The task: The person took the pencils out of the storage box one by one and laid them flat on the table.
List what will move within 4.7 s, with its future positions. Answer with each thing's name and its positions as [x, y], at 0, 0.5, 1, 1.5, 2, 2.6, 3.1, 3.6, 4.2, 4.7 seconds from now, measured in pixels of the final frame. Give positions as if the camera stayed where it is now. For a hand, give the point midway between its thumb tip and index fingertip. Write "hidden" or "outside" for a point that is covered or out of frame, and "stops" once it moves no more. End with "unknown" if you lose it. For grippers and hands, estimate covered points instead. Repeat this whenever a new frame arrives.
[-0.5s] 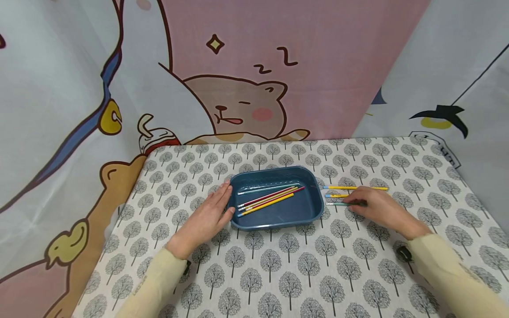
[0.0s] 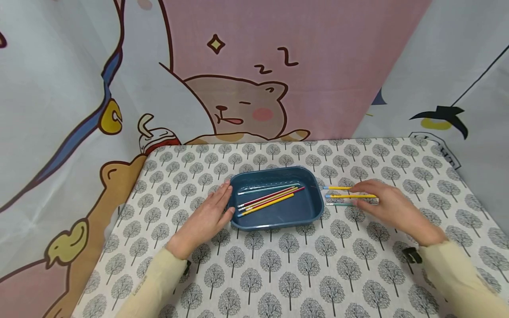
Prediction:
right hand: [357, 197] [337, 189] [302, 191] [280, 193] [269, 197] [265, 206] [264, 208] [265, 210] [266, 213] [267, 214]

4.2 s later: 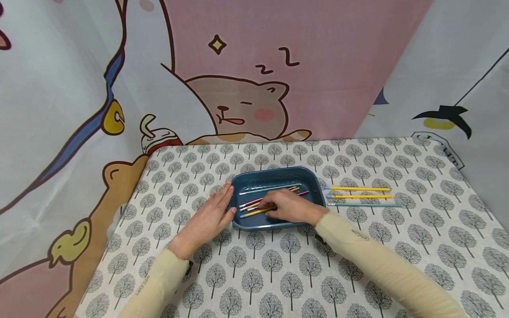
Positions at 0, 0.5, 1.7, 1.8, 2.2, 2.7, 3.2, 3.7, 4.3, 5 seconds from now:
yellow pencil with blue cap: [270, 208] [270, 209] [273, 209] [273, 208] [275, 203] [275, 198] [280, 195] [291, 193] [311, 193] [341, 193]
right hand: [267, 213] [269, 214] [270, 212] [270, 211] [272, 206] [276, 199] [282, 197] [294, 196] [316, 194] [346, 196]

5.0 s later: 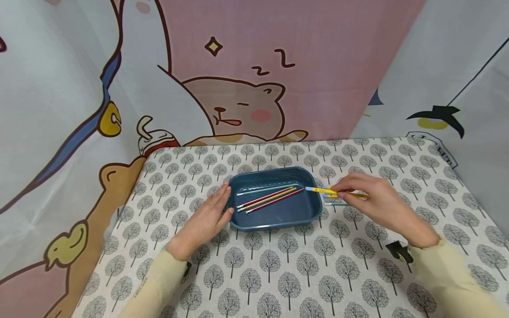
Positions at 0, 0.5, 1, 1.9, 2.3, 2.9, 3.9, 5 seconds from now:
yellow pencil with blue cap: [337, 193] [352, 195] [358, 200] [360, 208] stops
right hand: [342, 196] [357, 199] [365, 203] [363, 209] [361, 210] [358, 212] stops

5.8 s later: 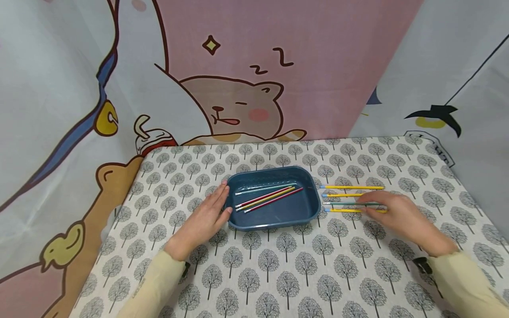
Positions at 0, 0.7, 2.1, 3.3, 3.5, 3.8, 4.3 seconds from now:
right hand: [367, 206] [351, 195] [276, 196] [269, 205] stops

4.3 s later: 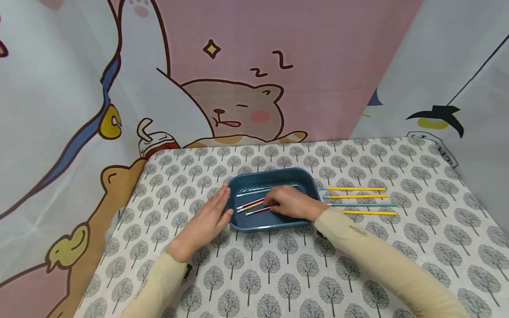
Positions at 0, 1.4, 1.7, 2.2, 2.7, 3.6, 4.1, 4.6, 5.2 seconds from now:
red pencil with white eraser: [275, 206] [272, 200] [274, 199] [276, 198] [281, 198] [306, 194] [324, 195] [339, 194] [357, 202]
right hand: [272, 209] [272, 204] [274, 203] [277, 200] [283, 200] [310, 197] [328, 198] [344, 198] [360, 205]

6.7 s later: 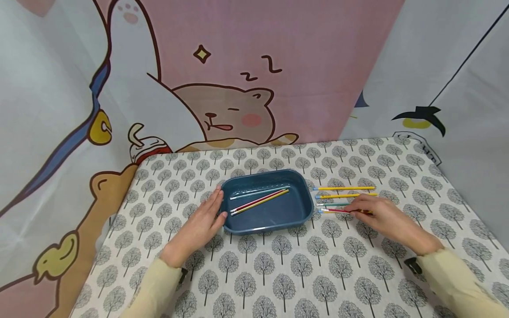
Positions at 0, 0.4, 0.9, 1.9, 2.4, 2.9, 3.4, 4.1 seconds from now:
right hand: [356, 213] [355, 213] [353, 214] [353, 217] [352, 219] [352, 219] [352, 218] [347, 205]

